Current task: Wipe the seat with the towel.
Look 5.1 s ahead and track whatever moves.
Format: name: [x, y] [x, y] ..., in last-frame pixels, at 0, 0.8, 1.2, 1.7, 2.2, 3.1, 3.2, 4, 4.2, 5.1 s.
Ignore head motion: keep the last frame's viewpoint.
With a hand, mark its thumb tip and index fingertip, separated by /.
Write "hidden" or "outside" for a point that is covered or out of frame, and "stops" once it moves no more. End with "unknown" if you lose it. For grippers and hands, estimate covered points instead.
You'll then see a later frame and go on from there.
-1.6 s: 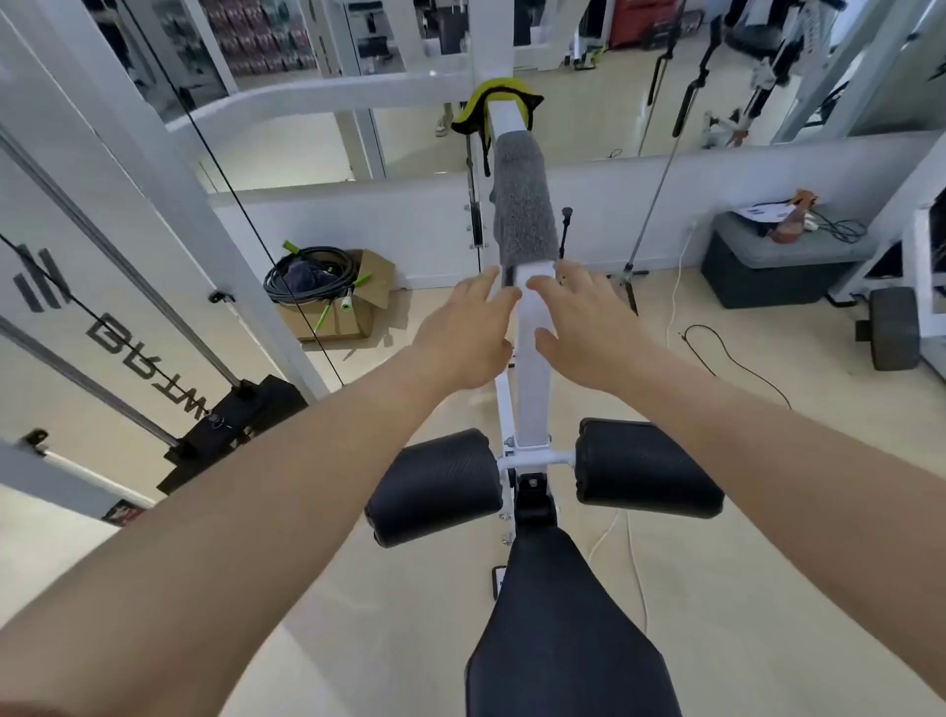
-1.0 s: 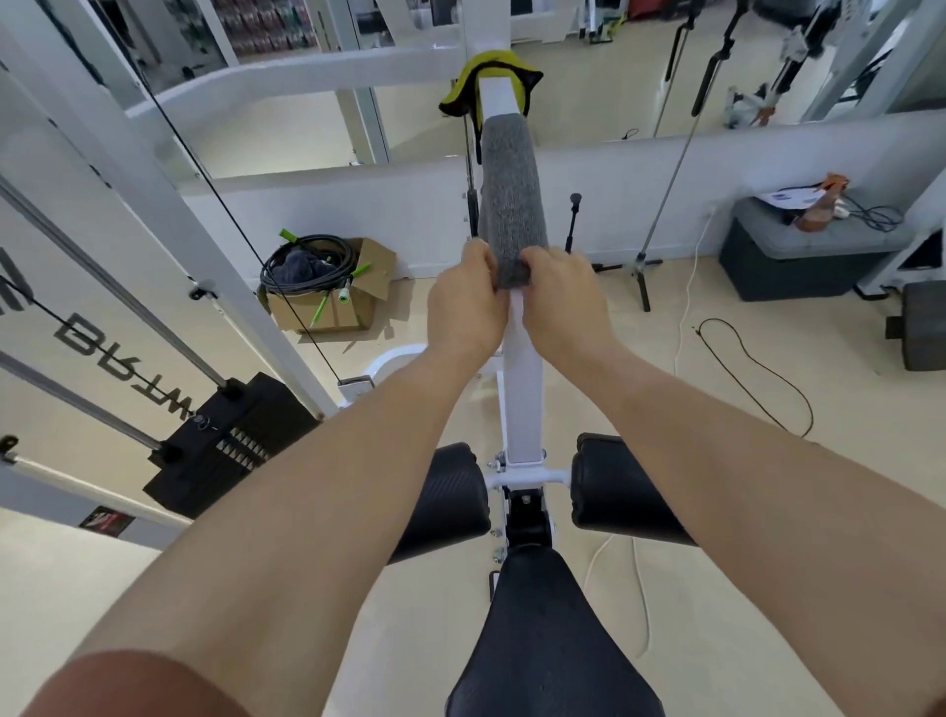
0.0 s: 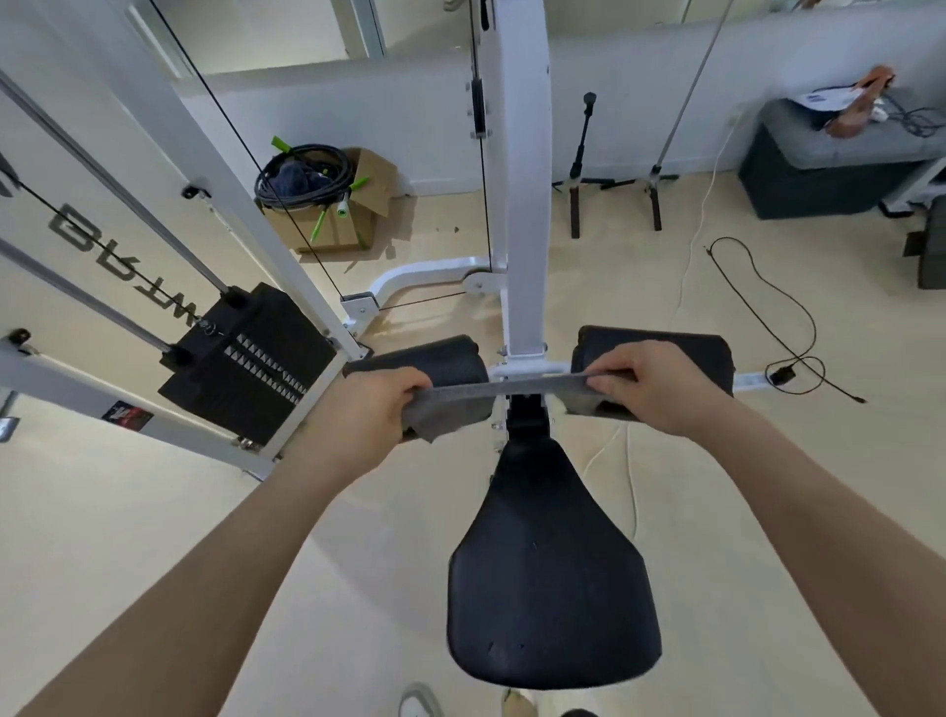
grey towel: [503, 396] [530, 530] [528, 508] [527, 464] [526, 482] [543, 472] [541, 468] [534, 491] [525, 524] [504, 533]
left hand: [408, 403]/[431, 391] [523, 557]/[518, 524] [527, 540]/[519, 504] [527, 456]/[525, 432] [522, 497]/[509, 463] [575, 480]/[568, 456] [589, 482]/[581, 482] [521, 504]/[506, 470] [518, 598]/[507, 552] [479, 508]/[493, 501]
right hand: [591, 379]/[584, 385] [550, 554]/[549, 527] [540, 530]/[542, 494] [534, 446]/[538, 430] [537, 496]/[548, 466] [586, 494]/[590, 508] [600, 497]/[595, 521] [537, 515]/[553, 482] [531, 607]/[535, 573] [487, 513]/[503, 478]

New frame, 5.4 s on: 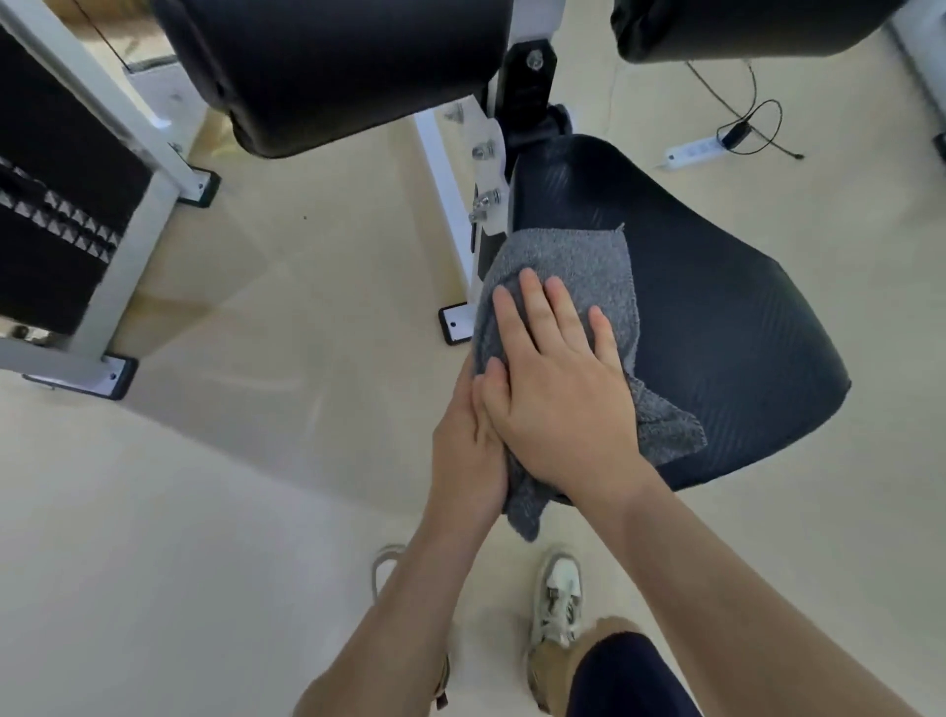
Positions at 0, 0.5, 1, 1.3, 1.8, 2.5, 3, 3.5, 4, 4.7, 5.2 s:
grey towel: [569, 362] [557, 350] [576, 466] [633, 459] [678, 455] [731, 401] [744, 386] [759, 374] [743, 359] [624, 239] [639, 254]
left hand: [494, 367]/[510, 353] [510, 307]/[526, 323] [530, 475]/[522, 454] [594, 499]/[597, 436] [658, 481]/[670, 429] [806, 405]/[839, 349] [793, 405]/[819, 338] [836, 379]/[805, 369] [790, 283]/[749, 292] [651, 169]/[625, 180] [646, 181]/[623, 190]
right hand: [496, 359]/[508, 290] [480, 362]/[504, 283] [558, 481]/[538, 434] [614, 480]/[610, 432] [698, 460]/[749, 401] [854, 392]/[856, 351] [832, 326]/[801, 355] [822, 346]/[806, 360] [810, 245]/[759, 274] [663, 134]/[634, 202] [667, 152]/[638, 195]

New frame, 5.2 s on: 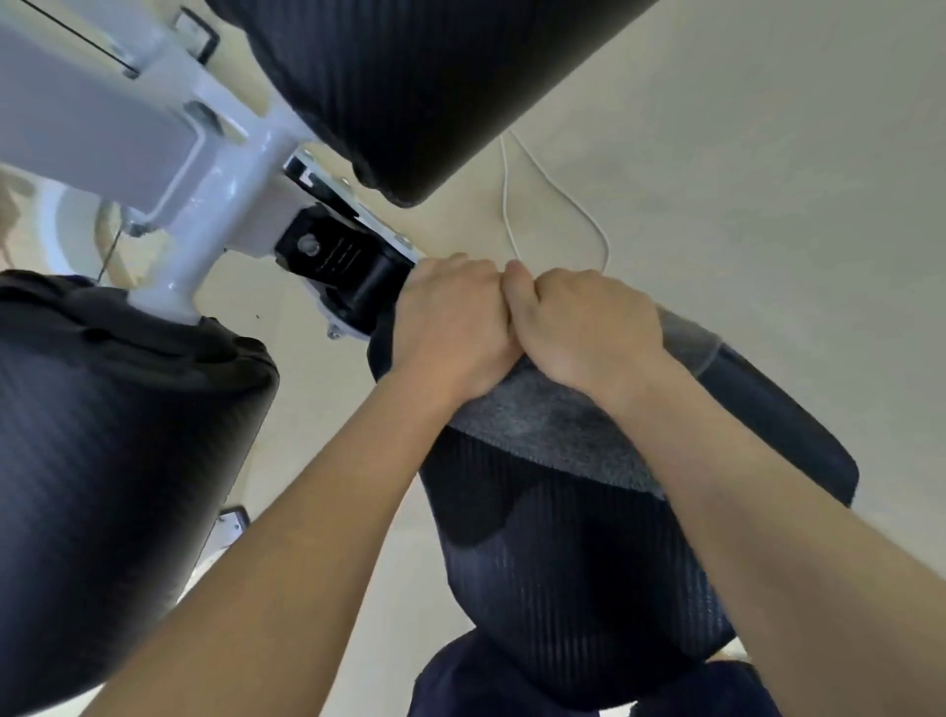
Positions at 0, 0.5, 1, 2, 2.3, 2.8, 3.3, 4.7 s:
grey towel: [554, 392] [536, 371] [741, 431] [674, 594] [614, 619] [549, 639] [544, 623] [467, 431]
left hand: [518, 292]/[501, 308] [517, 267]/[493, 299] [866, 421]/[805, 423] [681, 613]/[740, 571] [624, 652]/[674, 623] [447, 609]/[450, 589] [457, 598]/[478, 556] [441, 497]/[403, 436]
right hand: [521, 259]/[523, 283] [506, 259]/[538, 298] [869, 436]/[782, 477] [786, 581]/[750, 509] [697, 617]/[696, 566] [530, 706]/[629, 684] [483, 637]/[497, 573] [461, 480]/[444, 402]

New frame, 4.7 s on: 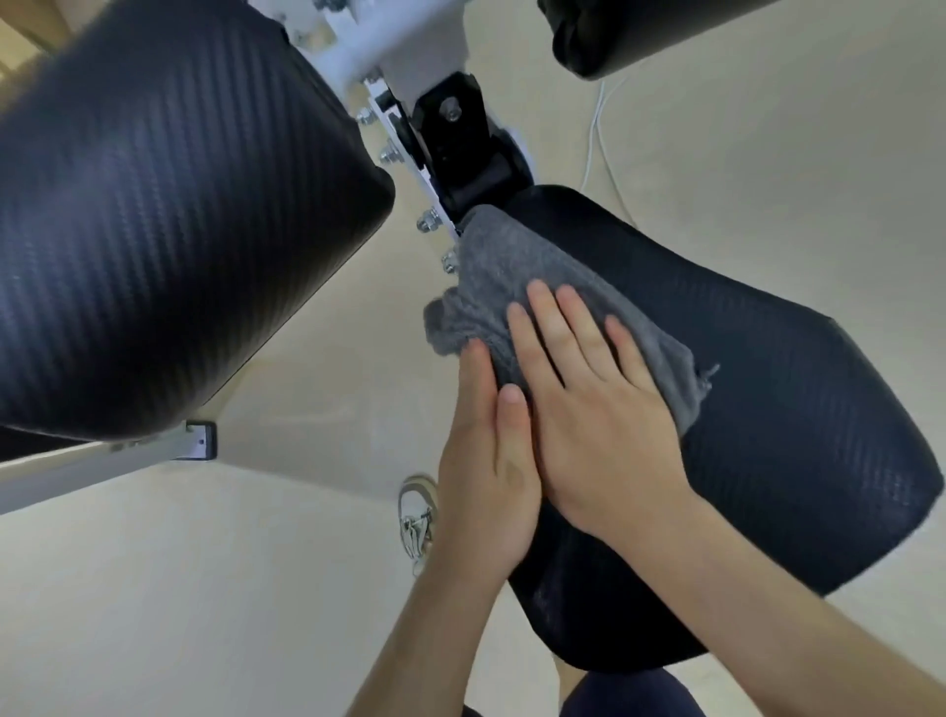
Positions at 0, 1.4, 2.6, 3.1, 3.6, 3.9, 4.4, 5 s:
grey towel: [554, 333] [589, 258] [569, 334] [586, 487] [630, 544] [692, 508] [769, 421] [631, 320]
left hand: [518, 381]/[483, 322] [558, 154]/[543, 207] [469, 262]/[499, 255] [484, 507]/[489, 455] [653, 660]/[656, 566] [758, 594]/[776, 510] [903, 301]/[818, 339] [635, 187]/[575, 231]
right hand: [528, 385]/[532, 305] [575, 155]/[560, 213] [482, 280]/[469, 207] [502, 514]/[502, 427] [674, 629]/[719, 555] [741, 553]/[845, 513] [875, 348]/[824, 373] [659, 212]/[643, 254]

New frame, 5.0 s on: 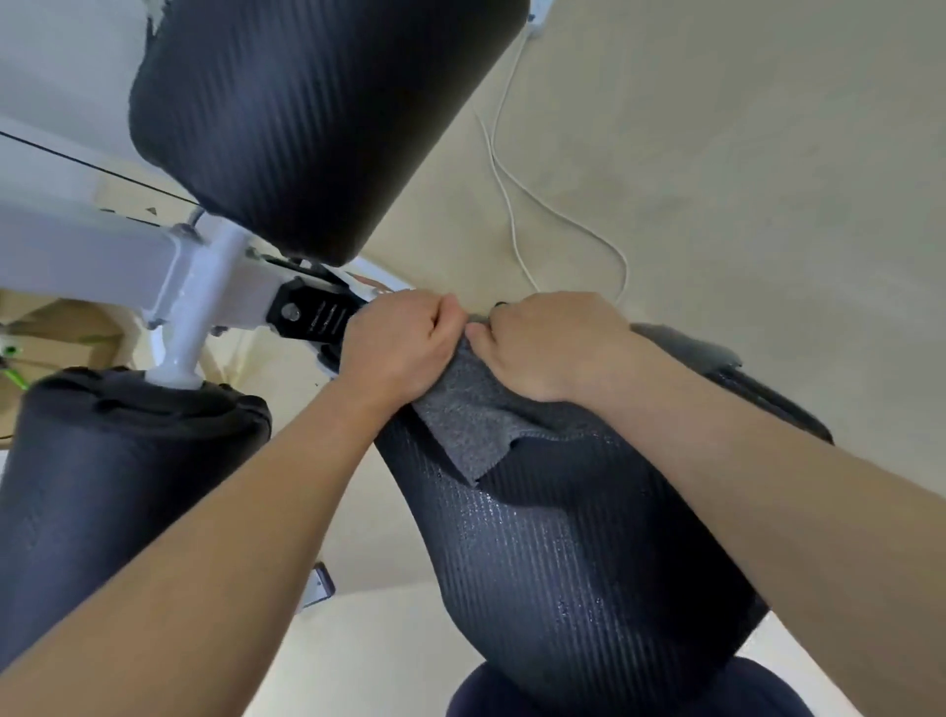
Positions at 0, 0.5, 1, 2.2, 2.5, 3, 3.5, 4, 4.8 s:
grey towel: [510, 392] [623, 415] [737, 497] [674, 637] [662, 623] [682, 526] [657, 418] [540, 388] [553, 399]
left hand: [451, 289]/[432, 340] [655, 288]/[614, 344] [912, 468]/[799, 458] [680, 701]/[703, 610] [729, 646]/[766, 556] [827, 456]/[815, 387] [572, 276]/[547, 308] [477, 287]/[479, 334] [533, 390]/[512, 319]
right hand: [466, 311]/[497, 328] [661, 337]/[673, 358] [840, 538]/[779, 542] outside/[688, 679] [656, 695]/[740, 633] [757, 536]/[854, 472] [607, 323]/[627, 329] [523, 354]/[537, 369] [552, 394]/[574, 323]

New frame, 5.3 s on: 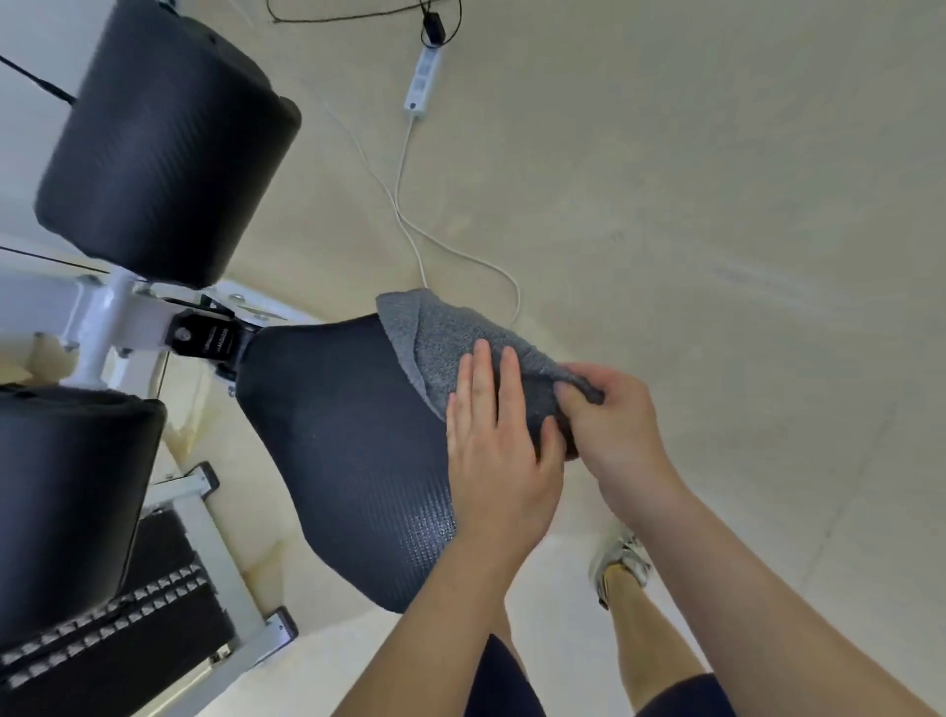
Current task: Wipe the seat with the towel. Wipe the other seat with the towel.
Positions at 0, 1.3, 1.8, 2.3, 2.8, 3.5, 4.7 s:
grey towel: [473, 362] outside outside outside outside outside outside
left hand: [545, 411]/[510, 344] outside outside outside outside outside outside
right hand: [561, 386]/[540, 375] outside outside outside outside outside outside

